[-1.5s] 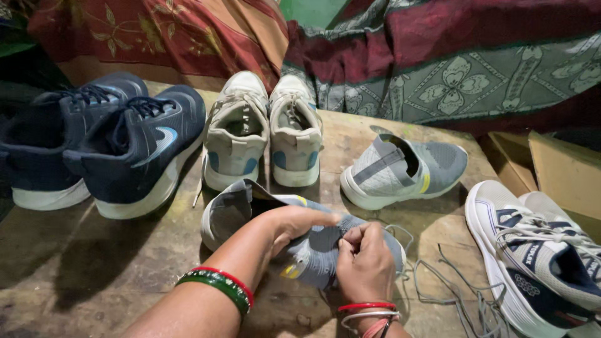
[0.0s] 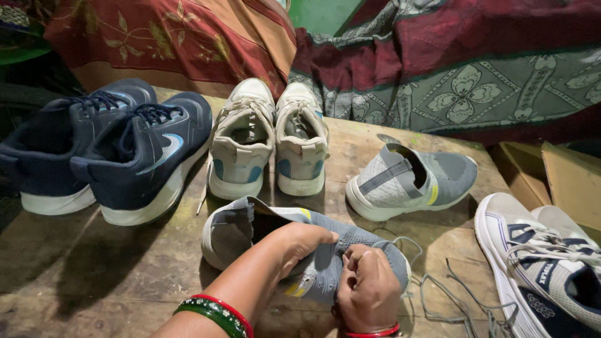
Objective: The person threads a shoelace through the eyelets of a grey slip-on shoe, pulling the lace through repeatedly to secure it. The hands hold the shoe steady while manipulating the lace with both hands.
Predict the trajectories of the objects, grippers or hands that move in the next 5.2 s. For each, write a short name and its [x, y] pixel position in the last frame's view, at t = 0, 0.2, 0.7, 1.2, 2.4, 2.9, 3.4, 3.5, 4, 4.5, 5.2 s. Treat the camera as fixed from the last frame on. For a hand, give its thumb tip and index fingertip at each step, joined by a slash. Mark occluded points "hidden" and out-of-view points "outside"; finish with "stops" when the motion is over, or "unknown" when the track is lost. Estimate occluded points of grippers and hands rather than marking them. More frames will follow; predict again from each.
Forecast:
grey slip-on shoe with yellow stripe: [308, 258] [308, 257] [309, 256] [308, 256] [334, 278] [324, 256] [322, 259] [322, 260] [329, 259] stops
grey shoelace: [337, 282] [338, 280] [343, 269] [344, 272] [369, 296] [366, 285] [367, 279] [365, 272] stops
left hand: [338, 235]/[331, 248] [337, 235]/[334, 252] [336, 237]/[334, 251] [334, 236]/[330, 251] [359, 262]/[348, 262] [348, 232]/[333, 239] [342, 235]/[328, 243] [340, 240]/[343, 253] [342, 232]/[350, 243] stops
right hand: [346, 258]/[352, 258] [347, 256]/[355, 260] [354, 259]/[356, 252] [355, 265]/[356, 259] [373, 235]/[372, 229] [358, 247]/[370, 238] [367, 254]/[376, 257] [380, 246]/[383, 249] [370, 245]/[370, 240] stops

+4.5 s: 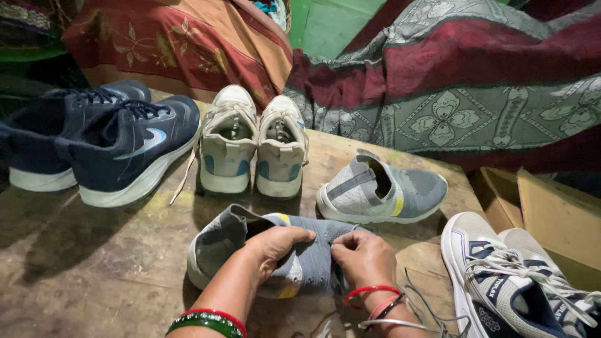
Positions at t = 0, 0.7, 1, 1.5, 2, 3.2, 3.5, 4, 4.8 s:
left hand: [314, 234]/[317, 242] [314, 237]/[317, 246] [315, 237]/[317, 248] [313, 234]/[321, 249] [322, 237]/[325, 255] [319, 242]/[317, 259] [319, 238]/[323, 255] [320, 239]/[318, 254] [322, 237]/[324, 255]
right hand: [337, 247]/[340, 246] [335, 250]/[340, 241] [331, 242]/[345, 233] [333, 244]/[346, 233] [331, 252]/[342, 245] [331, 249]/[340, 246] [332, 252]/[337, 248] [333, 251]/[342, 252] [332, 253]/[344, 249]

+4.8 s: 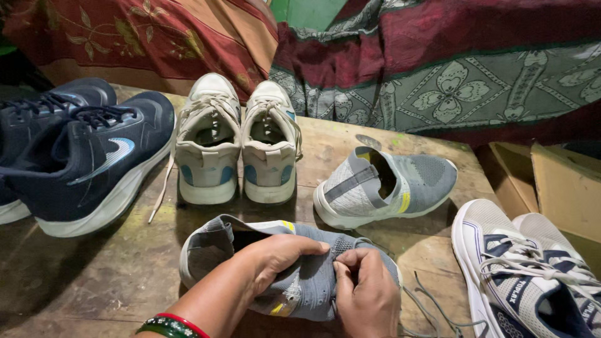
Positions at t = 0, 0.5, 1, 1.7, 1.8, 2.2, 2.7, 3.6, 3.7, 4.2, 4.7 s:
grey shoelace: [335, 286] [335, 290] [332, 291] [331, 292] [331, 292] [327, 305] [326, 332] [331, 303] [331, 302] [327, 300] [325, 298]
left hand: [327, 246]/[330, 264] [326, 252]/[324, 267] [324, 251]/[326, 266] [323, 254]/[324, 264] [323, 255]/[326, 265] [336, 245]/[322, 255] [333, 250]/[325, 258] [326, 256]/[323, 274] [325, 253]/[327, 269] [327, 251]/[330, 272] [327, 250]/[328, 267]

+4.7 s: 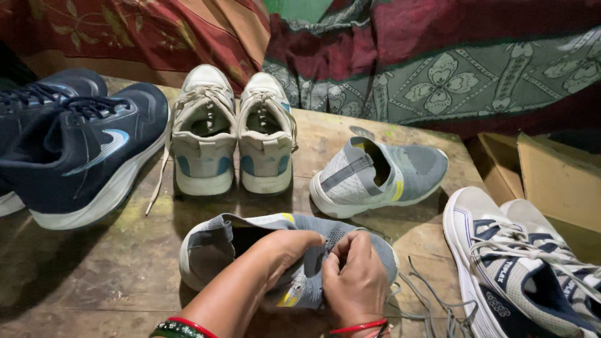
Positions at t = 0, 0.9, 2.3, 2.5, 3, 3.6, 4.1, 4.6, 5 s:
grey shoelace: [323, 282] [330, 286] [327, 284] [327, 284] [325, 286] [327, 282] [327, 282] [326, 316] [329, 283]

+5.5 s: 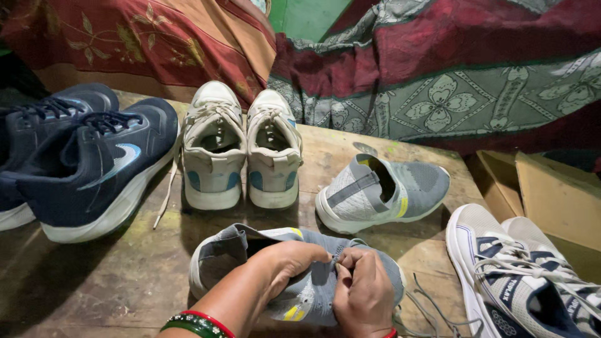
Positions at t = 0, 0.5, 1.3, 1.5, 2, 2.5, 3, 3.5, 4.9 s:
grey slip-on shoe with yellow stripe: [302, 277] [302, 272] [302, 276] [302, 274] [299, 274] [298, 277] [295, 267] [293, 258] [319, 271]
grey shoelace: [334, 286] [343, 296] [345, 293] [346, 290] [349, 296] [337, 263] [335, 256] hidden [417, 111]
left hand: [330, 254]/[328, 268] [328, 253]/[327, 266] [330, 261]/[317, 272] [329, 258]/[323, 268] [333, 256]/[310, 258] [324, 257]/[318, 262] [323, 251]/[318, 255] [320, 238]/[315, 245] [327, 152]/[315, 161]
right hand: [341, 265]/[350, 263] [346, 268]/[343, 256] [342, 265]/[336, 253] [343, 263]/[340, 254] [337, 251]/[346, 249] [342, 190]/[343, 203] outside/[472, 4] unknown

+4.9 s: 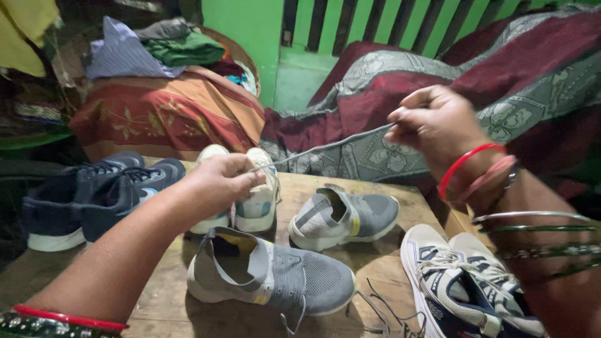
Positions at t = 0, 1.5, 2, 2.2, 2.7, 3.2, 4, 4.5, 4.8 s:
grey slip-on shoe with yellow stripe: [272, 276] [272, 276] [272, 276] [275, 276] [274, 275] [270, 275] [261, 274] stops
grey shoelace: [324, 147] [446, 149] [327, 273] [330, 272] [303, 287] [298, 294] [287, 293] [294, 305] [291, 301]
left hand: [267, 178]/[263, 187] [316, 227]/[316, 231] [282, 265]/[280, 255] [279, 261]/[261, 244] [283, 310]/[255, 275] [284, 285]/[273, 286] [284, 284]/[279, 288] [275, 302]/[268, 271] [274, 300]/[268, 271]
right hand: [400, 112]/[403, 108] [501, 112]/[516, 106] [375, 209]/[368, 200] [337, 237]/[331, 232] [312, 285]/[308, 278] [312, 289]/[303, 283] [296, 283]/[295, 283] [297, 285]/[299, 271] [299, 282]/[301, 270]

